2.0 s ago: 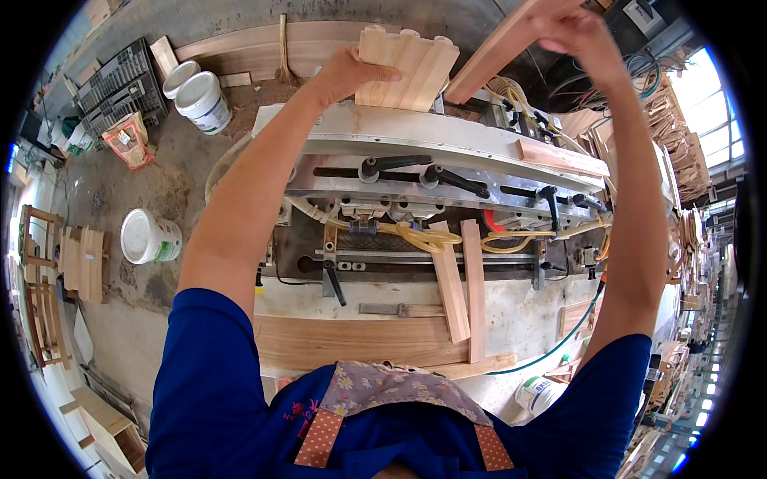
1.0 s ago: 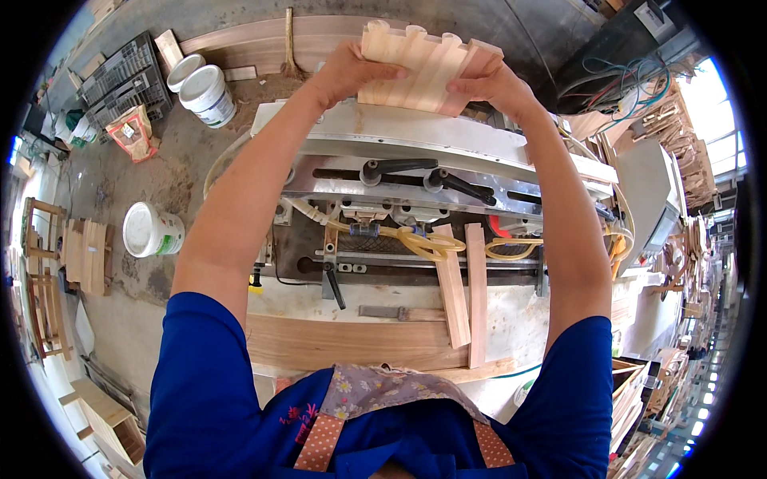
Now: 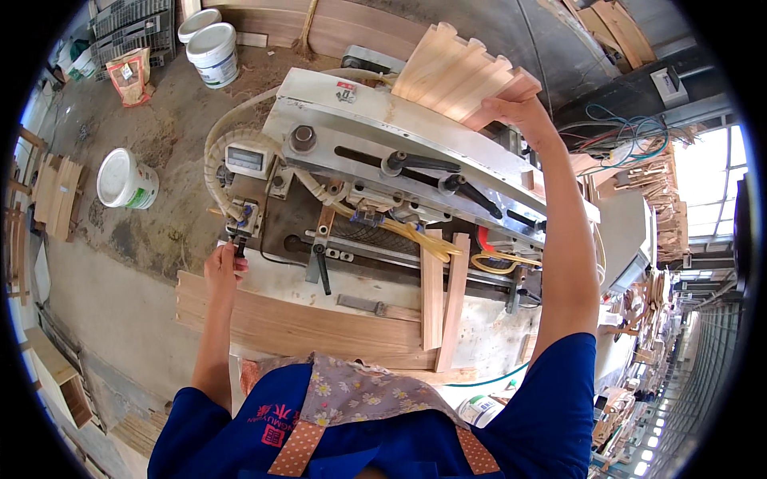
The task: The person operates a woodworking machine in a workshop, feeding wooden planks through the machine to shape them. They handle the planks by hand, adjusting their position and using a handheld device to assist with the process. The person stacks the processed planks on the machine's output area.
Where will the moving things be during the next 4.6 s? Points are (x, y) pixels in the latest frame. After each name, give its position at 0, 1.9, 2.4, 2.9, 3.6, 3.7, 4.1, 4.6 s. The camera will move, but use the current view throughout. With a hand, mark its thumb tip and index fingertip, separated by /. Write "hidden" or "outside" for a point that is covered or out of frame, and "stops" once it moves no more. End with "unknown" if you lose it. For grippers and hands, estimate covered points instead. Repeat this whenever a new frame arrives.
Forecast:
pale wooden board with notched ends: (451, 74) hidden hidden (517, 19) (447, 89) stops
long wide wooden plank: (306, 326) (306, 326) (306, 326) (306, 326) (306, 326) (306, 326) (284, 347) (291, 392)
shorter wooden slat: (431, 291) (431, 291) (431, 291) (431, 291) (431, 291) (431, 291) (438, 270) (448, 271)
longer wooden slat: (453, 302) (453, 302) (453, 302) (453, 302) (453, 302) (453, 302) (456, 279) (469, 287)
flat metal chisel with wooden handle: (379, 308) (379, 308) (379, 308) (379, 308) (379, 308) (385, 307) (398, 291) (420, 297)
right hand: (487, 102)/(485, 86) outside outside (509, 20)/outside (408, 312)/(401, 299) (407, 306)/(402, 296) (419, 293)/(417, 285) (432, 299)/(436, 287)

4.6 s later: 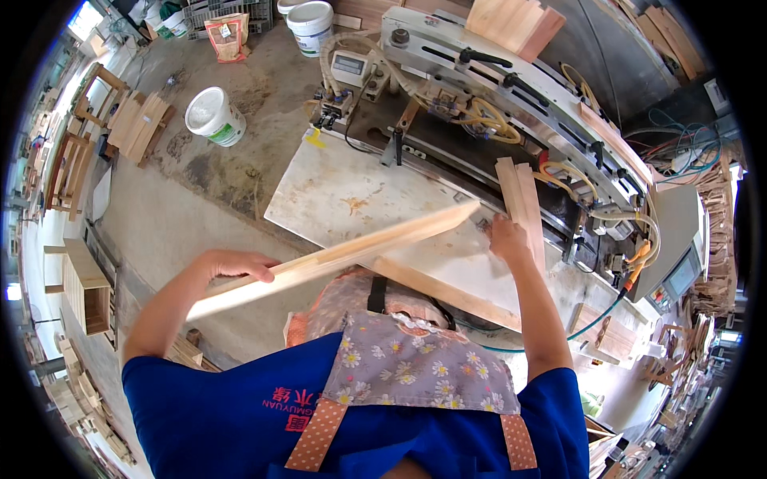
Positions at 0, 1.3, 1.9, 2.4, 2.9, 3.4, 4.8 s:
long wide wooden plank: (336, 257) (388, 219) (390, 219) (392, 214) (389, 215) (415, 198) (415, 198)
longer wooden slat: (531, 222) (531, 232) (531, 232) (531, 232) (531, 232) (531, 232) (506, 233)
left hand: (271, 288)/(282, 268) (379, 197)/(367, 214) (383, 189)/(373, 205) (344, 143)/(347, 156) (314, 125)/(322, 132) (428, 227)/(427, 210) (500, 270)/(513, 249)
right hand: (494, 234)/(499, 223) (413, 201)/(403, 212) (415, 196)/(408, 205) (417, 197)/(411, 206) (411, 196)/(403, 207) (467, 241)/(464, 238) (591, 331)/(588, 331)

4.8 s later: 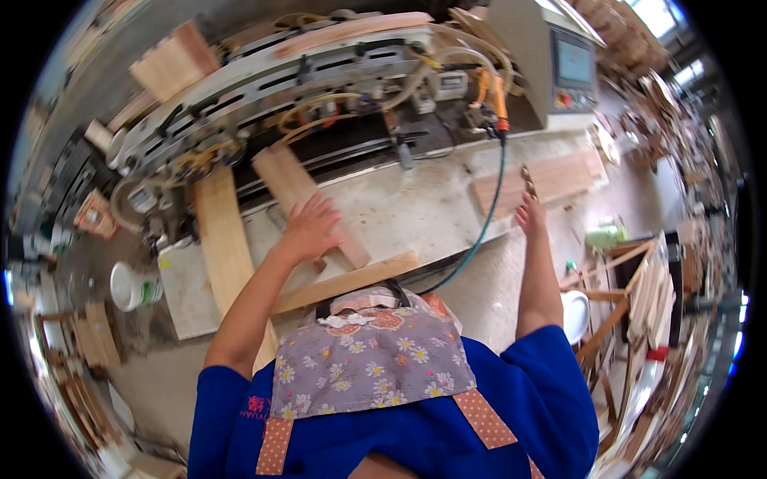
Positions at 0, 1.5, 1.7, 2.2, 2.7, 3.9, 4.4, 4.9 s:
pale wooden board with notched ends: (566, 175) (573, 180) (586, 181) (497, 42) outside (355, 1) stops
reddish wooden strip: (351, 30) (351, 30) (351, 30) (351, 30) (351, 30) (351, 30) (351, 30) (330, 33)
left hand: (344, 238)/(344, 209) (393, 229)/(397, 212) (421, 205)/(427, 168) (498, 55)/(526, 36) outside (348, 6)/(338, 8) (347, 10)/(336, 12) (274, 62)/(269, 51)
right hand: (529, 195)/(527, 197) (548, 214)/(545, 214) (583, 236)/(581, 233) (614, 113)/(577, 90) outside outside outside (360, 4)/(357, 1)

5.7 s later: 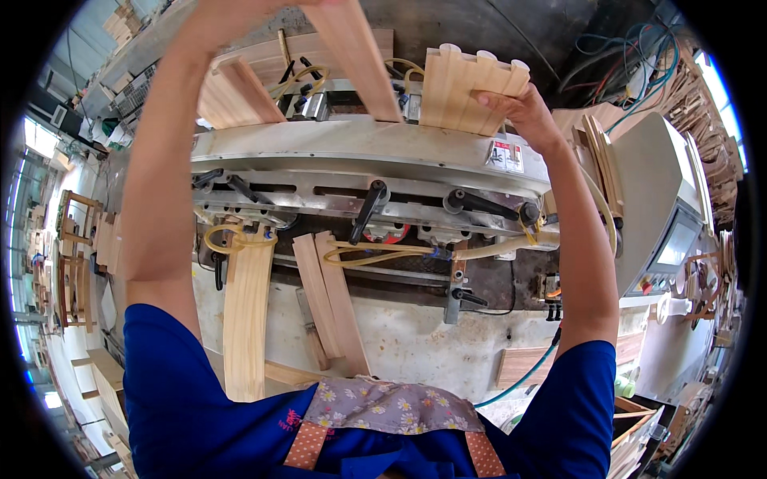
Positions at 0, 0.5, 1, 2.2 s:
reddish wooden strip: (357, 54) (403, 79) (400, 72) hidden
left hand: outside (419, 85)/(421, 73) (427, 111)/(425, 98) (365, 55)/(372, 53)
right hand: (478, 97)/(474, 89) (476, 97)/(472, 87) (474, 97)/(471, 87) (561, 309)/(563, 298)

